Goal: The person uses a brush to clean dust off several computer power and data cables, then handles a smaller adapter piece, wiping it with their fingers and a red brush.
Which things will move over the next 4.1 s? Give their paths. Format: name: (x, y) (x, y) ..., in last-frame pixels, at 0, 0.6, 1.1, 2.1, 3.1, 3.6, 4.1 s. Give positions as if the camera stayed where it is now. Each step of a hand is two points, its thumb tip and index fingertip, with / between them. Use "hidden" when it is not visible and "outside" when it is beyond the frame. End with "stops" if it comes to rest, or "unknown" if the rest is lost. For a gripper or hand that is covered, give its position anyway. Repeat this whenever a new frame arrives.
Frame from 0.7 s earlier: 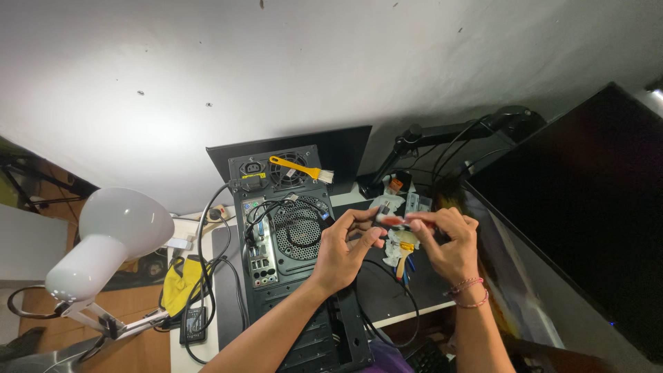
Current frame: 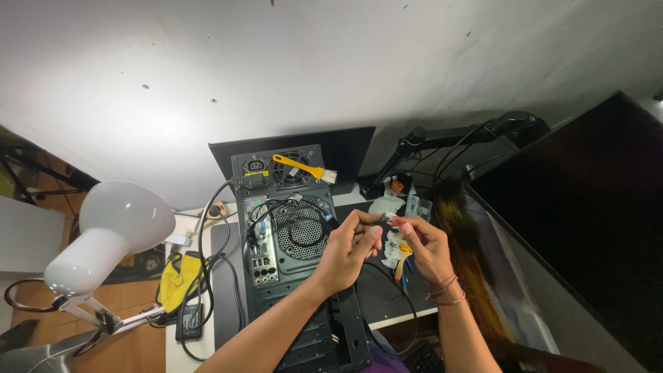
red toothbrush: (399, 223) (397, 220) (403, 216) (406, 216) (409, 222) (426, 211) (459, 213)
left hand: (380, 229)/(384, 224) (375, 228)/(380, 223) (377, 228)/(381, 224) (379, 230)/(384, 226) (381, 232)/(383, 221) (384, 237)/(387, 223) (391, 243)/(377, 236)
right hand: (403, 225)/(393, 222) (401, 222)/(391, 219) (407, 220)/(398, 216) (413, 221)/(402, 218) (412, 227)/(404, 219) (439, 229)/(438, 210) (493, 209)/(480, 203)

